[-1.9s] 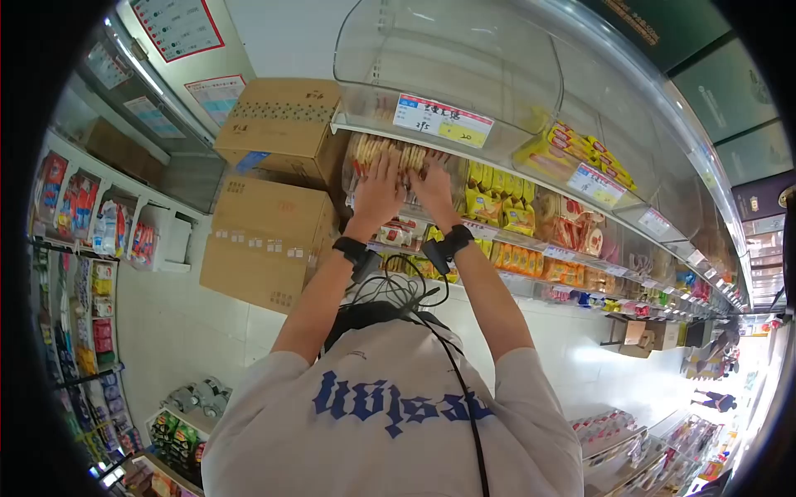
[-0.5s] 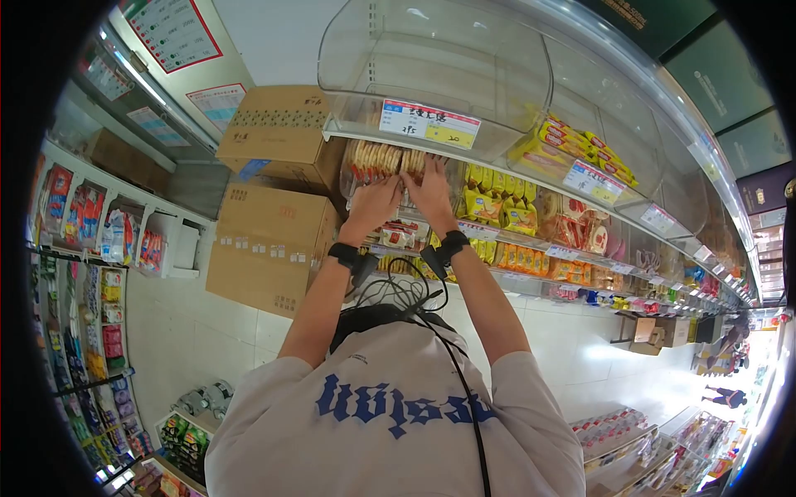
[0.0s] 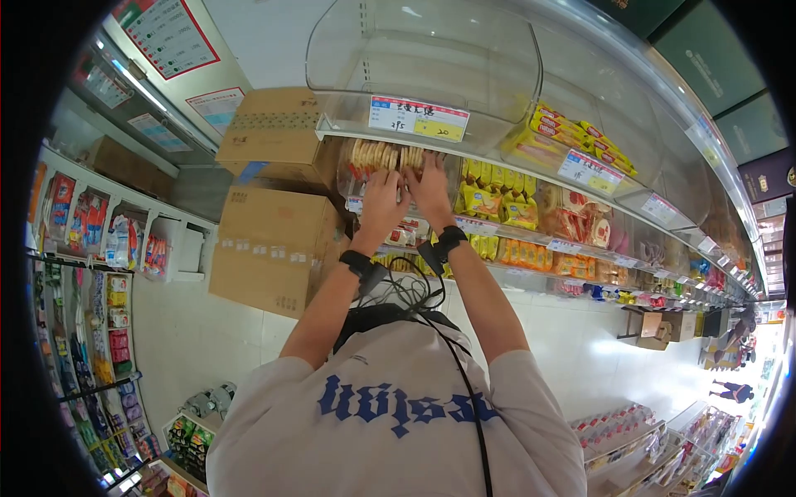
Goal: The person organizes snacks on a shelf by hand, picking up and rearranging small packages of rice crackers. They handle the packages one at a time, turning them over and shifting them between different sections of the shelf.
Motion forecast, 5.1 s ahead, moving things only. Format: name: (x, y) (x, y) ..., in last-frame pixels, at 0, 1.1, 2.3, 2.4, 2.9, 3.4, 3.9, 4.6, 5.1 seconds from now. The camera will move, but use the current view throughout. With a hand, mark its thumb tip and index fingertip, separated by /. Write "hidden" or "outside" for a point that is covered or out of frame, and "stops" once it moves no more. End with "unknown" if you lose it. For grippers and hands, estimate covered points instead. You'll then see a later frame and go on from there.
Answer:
left hand: (403, 186)/(399, 183) (401, 189)/(398, 182) (408, 192)/(421, 169) stops
right hand: (407, 167)/(423, 152) (408, 167)/(425, 156) (535, 205)/(536, 193) (588, 219)/(593, 213) (587, 228)/(609, 227) (603, 210)/(610, 201) (575, 186)/(585, 180) (579, 209)/(587, 192) (574, 188)/(586, 181)

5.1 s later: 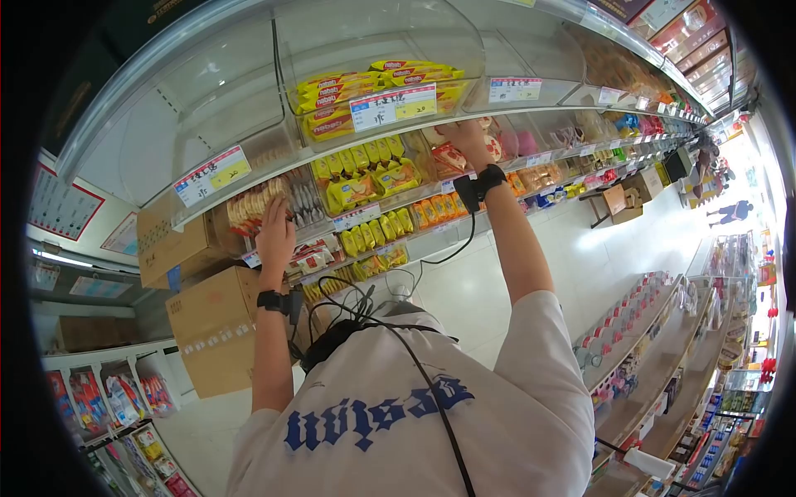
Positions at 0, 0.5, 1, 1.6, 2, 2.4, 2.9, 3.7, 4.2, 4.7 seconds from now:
bunch of red-and-clear rice cracker packets: hidden hidden (494, 131) (478, 130) (469, 129) (466, 129) (465, 130) (457, 178) (316, 202) (278, 224)
left hand: (284, 220)/(285, 198) (285, 220)/(286, 198) (285, 221)/(286, 198) (286, 221)/(286, 199) (284, 221)/(286, 199) (285, 221)/(286, 198) (285, 221)/(286, 200) (286, 220)/(284, 206) (310, 225)/(291, 194) (278, 222)/(278, 211)
right hand: (436, 124)/(447, 110) (436, 123)/(445, 109) (488, 125)/(492, 126) (464, 126)/(469, 122) (449, 123)/(449, 124) (445, 122)/(456, 122) (443, 121)/(460, 116) (471, 183)/(471, 166) (319, 210)/(327, 167) (286, 219)/(285, 186)

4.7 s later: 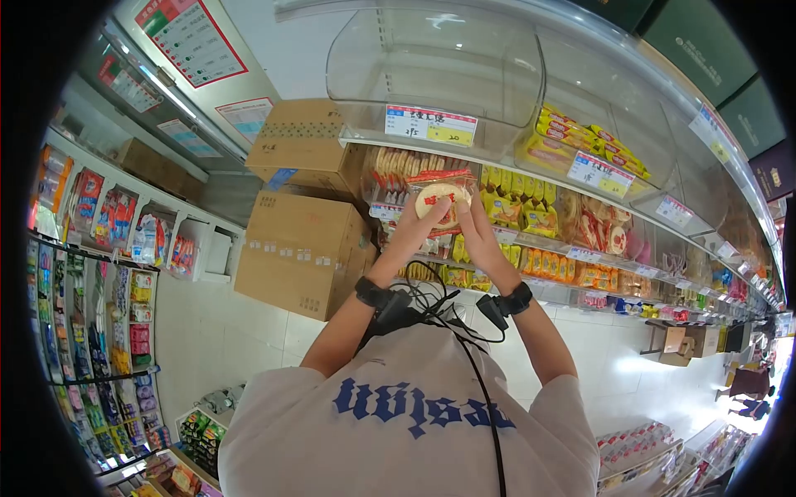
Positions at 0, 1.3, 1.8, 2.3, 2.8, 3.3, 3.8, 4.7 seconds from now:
bunch of red-and-clear rice cracker packets: (442, 200) (442, 206) (454, 187) (447, 168) (442, 164) (444, 164) (447, 164) (457, 169)
left hand: (443, 199)/(442, 189) (451, 219)/(436, 182) (430, 198)/(425, 178) (438, 200)/(438, 179) (437, 199)/(432, 176) (436, 188)/(426, 187) stops
right hand: (459, 203)/(466, 173) (448, 231)/(470, 184) (453, 205)/(484, 166) (443, 177)/(460, 158) (437, 171)/(451, 144) (434, 170)/(451, 144) (435, 174)/(453, 156) (440, 199)/(444, 174)

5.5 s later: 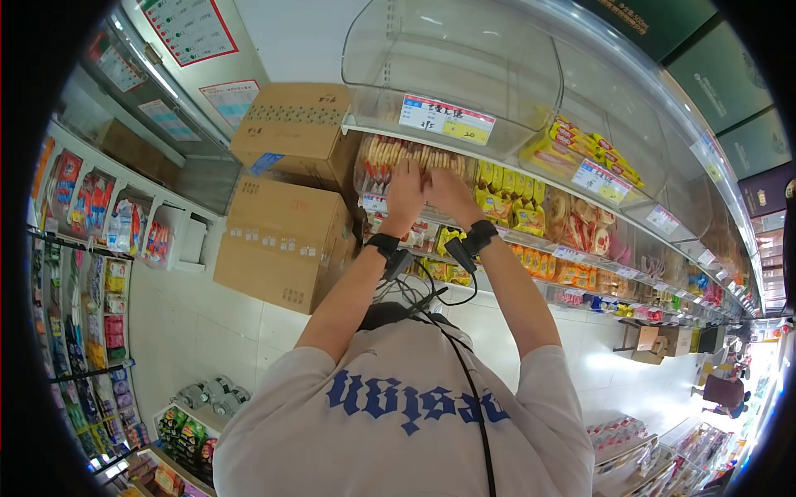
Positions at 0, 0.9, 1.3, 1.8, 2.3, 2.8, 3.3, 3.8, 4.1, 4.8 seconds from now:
left hand: (424, 177)/(419, 171) (421, 184)/(423, 176) (421, 182)/(419, 170) (425, 180)/(421, 164) (454, 193)/(455, 153) (451, 183)/(452, 153) (443, 182)/(440, 147) (435, 178)/(443, 152) (433, 180)/(442, 151) (421, 173)/(426, 147)
right hand: (427, 182)/(429, 182) (426, 193)/(424, 189) (424, 190)/(420, 185) (479, 194)/(495, 215) (530, 232)/(538, 257) (546, 245)/(552, 268) (545, 246)/(548, 267) (537, 248)/(553, 267) stops

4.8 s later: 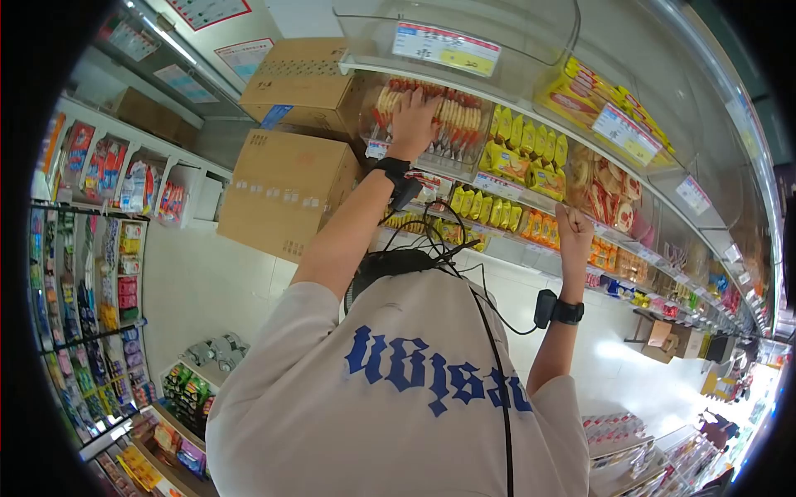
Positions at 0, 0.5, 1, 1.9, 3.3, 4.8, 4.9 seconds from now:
stack of round rice cracker packets: hidden hidden hidden hidden hidden (617, 201) (566, 197)
left hand: (433, 124)/(440, 97) (469, 118)/(460, 87) (469, 108)/(459, 81) (464, 117)/(450, 86) (439, 127)/(446, 101) (503, 161)/(504, 172) (516, 155)/(528, 188)
right hand: (558, 205)/(575, 230) (546, 213)/(566, 237) (546, 223)/(565, 250) (552, 223)/(568, 250) (583, 227)/(594, 252) (616, 225)/(621, 212) (576, 229)/(580, 209)

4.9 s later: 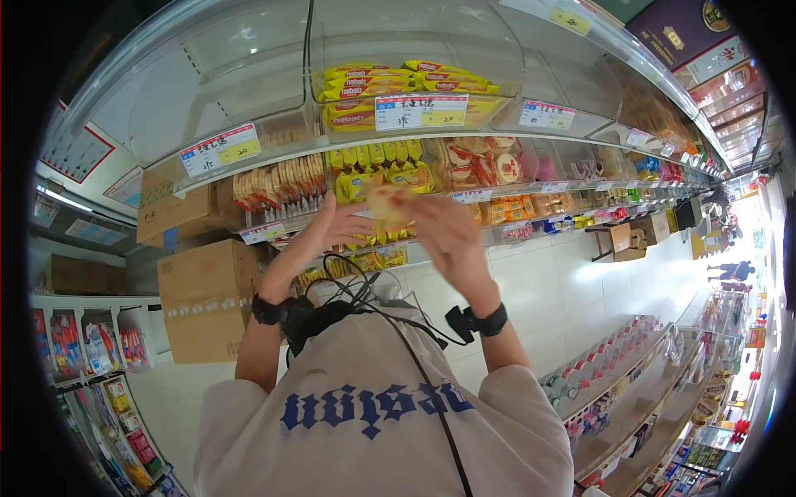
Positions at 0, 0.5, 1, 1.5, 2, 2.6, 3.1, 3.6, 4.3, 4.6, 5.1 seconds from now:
stack of round rice cracker packets: (392, 206) (348, 231) (336, 250) (335, 246) (325, 239) (326, 250) (305, 257) (281, 269) (232, 301) stops
single round rice cracker packet: hidden hidden hidden hidden hidden (492, 154) (493, 162) (328, 193) (226, 219) stops
left hand: (334, 193)/(370, 209) (353, 227)/(357, 222) (349, 251)/(353, 242) (318, 212)/(348, 218) (322, 232)/(323, 223) (324, 247)/(320, 231) (308, 253)/(307, 239) (285, 272)/(285, 253) (235, 303)/(234, 280) stops
right hand: (420, 228)/(410, 209) (492, 160)/(514, 149) (507, 165)/(516, 159) (377, 243)/(361, 219) (376, 239)/(367, 212) (474, 171)/(501, 157) (503, 166)/(508, 164) (351, 208)/(341, 196) (230, 232)/(223, 218) (233, 224)/(225, 213) (221, 222)/(218, 204)

